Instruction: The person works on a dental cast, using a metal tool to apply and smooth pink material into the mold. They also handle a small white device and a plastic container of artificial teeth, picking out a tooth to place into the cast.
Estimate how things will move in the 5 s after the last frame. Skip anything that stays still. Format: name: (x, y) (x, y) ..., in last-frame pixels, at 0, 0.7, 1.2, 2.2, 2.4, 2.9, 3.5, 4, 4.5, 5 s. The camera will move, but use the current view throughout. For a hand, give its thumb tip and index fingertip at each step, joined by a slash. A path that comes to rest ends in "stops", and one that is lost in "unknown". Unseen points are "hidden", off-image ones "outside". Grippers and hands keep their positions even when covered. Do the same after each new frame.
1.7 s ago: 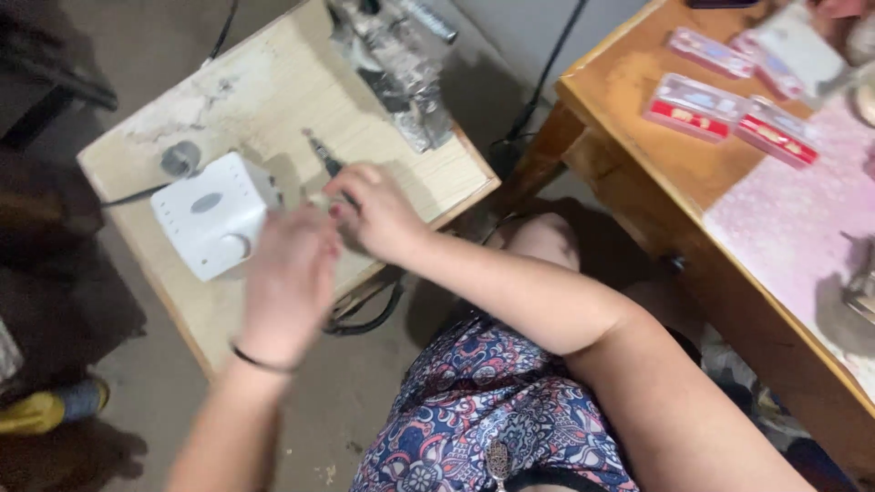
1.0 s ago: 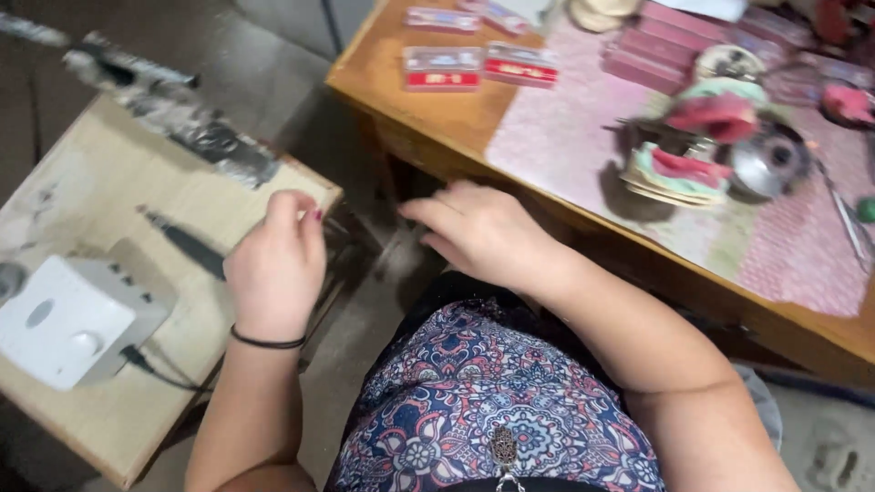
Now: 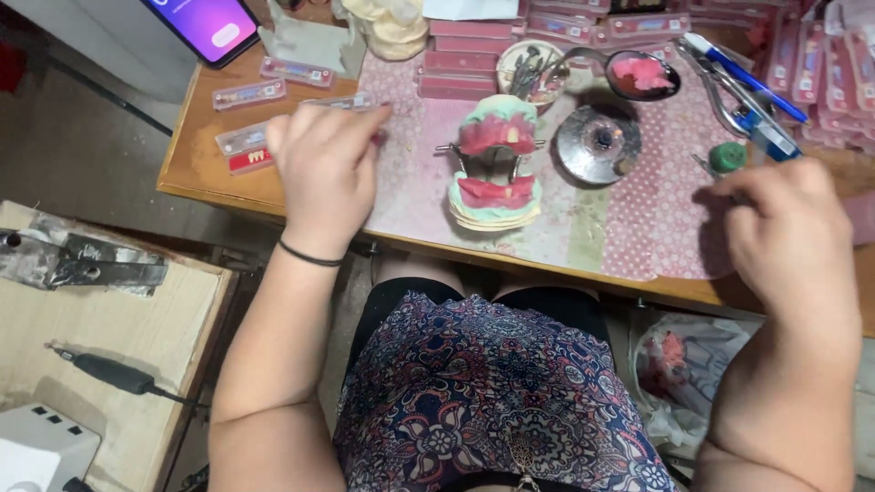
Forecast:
metal wax carving tool: (684, 162) (688, 152) (712, 101) (564, 200) (559, 200) (675, 135) (671, 137) (604, 186) (541, 201) (541, 199)
left hand: (368, 129)/(389, 115) (499, 242)/(498, 170) (500, 220)/(526, 172) (512, 222)/(518, 163) stops
right hand: (743, 215)/(716, 189) (708, 159)/(688, 157) (729, 117)/(714, 115) (598, 254)/(583, 247) (584, 260)/(570, 250) (703, 145)/(695, 148) (696, 147)/(688, 152) (636, 225)/(614, 208) (578, 258)/(557, 239) (572, 261)/(557, 240)

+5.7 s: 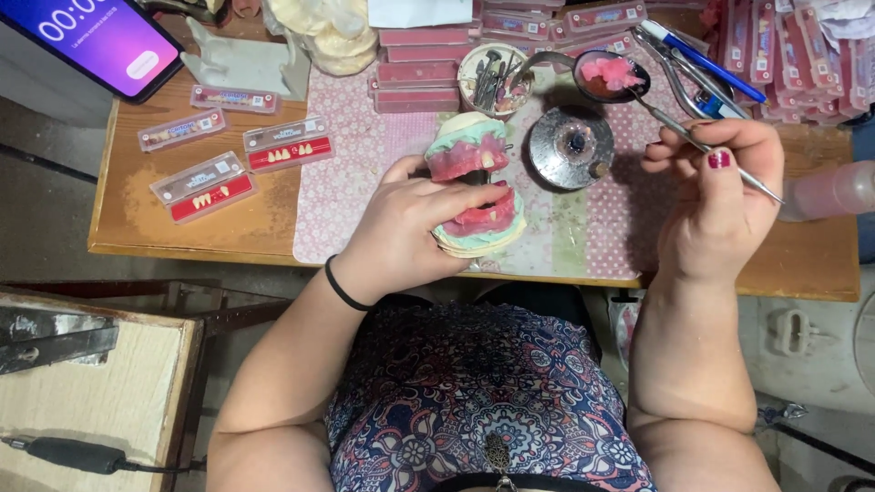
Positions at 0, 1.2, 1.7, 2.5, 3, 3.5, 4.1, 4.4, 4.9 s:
metal wax carving tool: (704, 148) (646, 197) (630, 208) stops
left hand: (482, 246)/(501, 193) (367, 162)/(356, 177) (388, 193)/(391, 200) (486, 228)/(490, 209) (482, 276)/(463, 195) (485, 265)/(469, 186) stops
right hand: (716, 147)/(708, 136) (695, 191)/(682, 183) (646, 225)/(632, 219) (490, 234)/(495, 224) (504, 207)/(496, 199) (494, 211)/(489, 199) stops

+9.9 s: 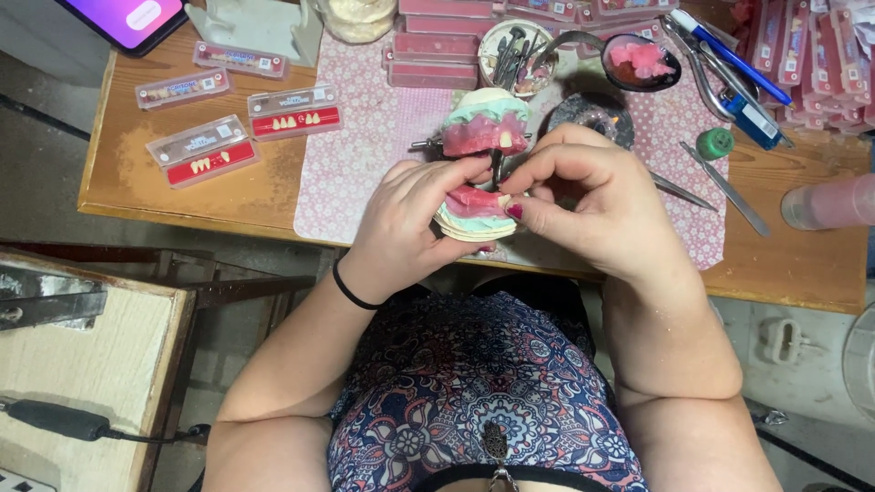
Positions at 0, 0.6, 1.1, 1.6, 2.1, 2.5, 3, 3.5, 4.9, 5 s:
metal wax carving tool: (669, 186) (671, 183) (673, 191) (703, 163) (727, 125) (715, 150) (672, 193) (610, 217) (625, 226) (666, 203)
small artificial tooth: (503, 201) (500, 201) (496, 198) (494, 191) (501, 174) (500, 178) (507, 175) stops
left hand: (498, 240)/(486, 165) (487, 252)/(477, 166) (476, 259)/(517, 168) (485, 224)/(518, 161) (513, 212)/(515, 142) (524, 216)/(512, 144) (534, 224)/(514, 141) (539, 230)/(513, 141) stops
right hand: (509, 206)/(506, 191) (688, 192)/(695, 180) (665, 211)/(689, 174) (705, 160)/(683, 153) (740, 121)/(722, 115) (725, 148)/(712, 140) (681, 190)/(664, 182) (628, 233)/(613, 220) (641, 238)/(625, 223) (670, 207)/(647, 190)

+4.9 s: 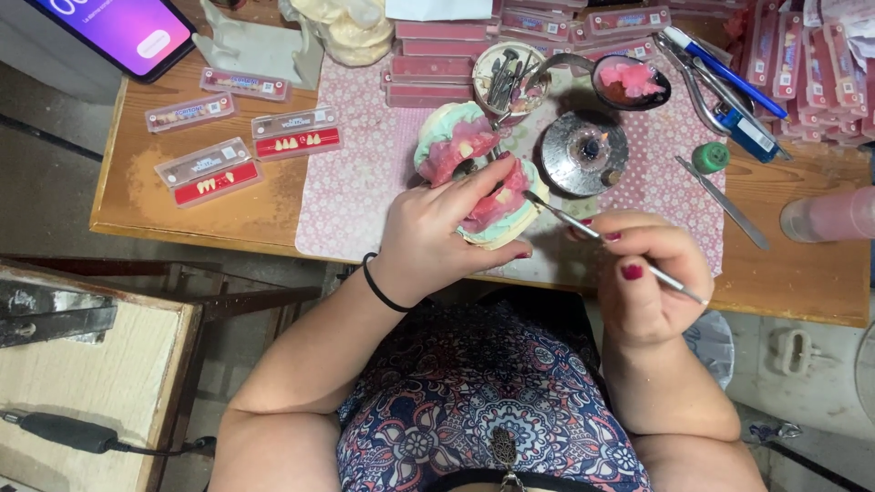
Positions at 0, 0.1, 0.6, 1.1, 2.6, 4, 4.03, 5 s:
metal wax carving tool: (615, 247) (654, 224) (674, 181) (674, 184) (588, 266) (680, 213) (698, 196) (701, 186)
small artificial tooth: (505, 197) (505, 196) (508, 205) (501, 208) hidden (508, 204) (507, 204) (485, 220)
left hand: (532, 249)/(507, 164) (530, 250)/(507, 165) (534, 253)/(508, 165) (532, 255)/(503, 171) (534, 253)/(504, 169) (505, 238)/(513, 173) (501, 241)/(512, 174) (449, 288)/(454, 203)
right hand: (632, 258)/(617, 243) (660, 227)/(638, 210) (686, 172)/(670, 168) (687, 175)/(669, 172) (598, 275)/(573, 263) (684, 215)/(652, 198) (702, 198)/(676, 181) (718, 189)/(688, 159)

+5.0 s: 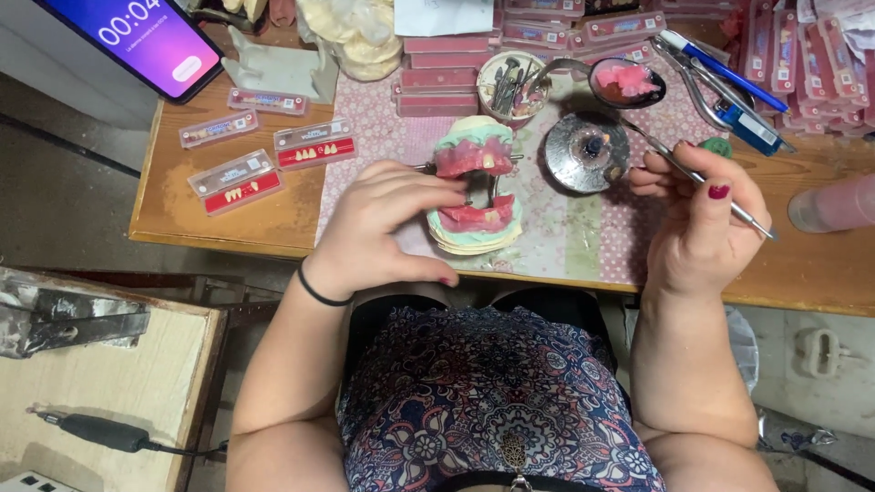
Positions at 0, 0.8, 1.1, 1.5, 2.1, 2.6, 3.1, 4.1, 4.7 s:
metal wax carving tool: (697, 178) (674, 189) (663, 205) (578, 219) (573, 220) (556, 232) (586, 216) (752, 137) (756, 120)
small artificial tooth: (491, 216) (497, 236) stops
left hand: (459, 281)/(462, 201) (499, 182)/(506, 121) (508, 175)/(503, 121) (513, 179)/(510, 115) (511, 179)/(511, 112) (511, 180)/(512, 117) (504, 184)/(507, 118) (495, 191)/(509, 126) (495, 183)/(493, 125)
right hand: (713, 179)/(685, 153) (650, 172)/(650, 162) (620, 185)/(633, 174) (533, 196)/(577, 212) (521, 183)/(561, 210) (509, 186)/(540, 218) (537, 171)/(571, 202) (681, 103)/(738, 111) (744, 133)/(760, 66)

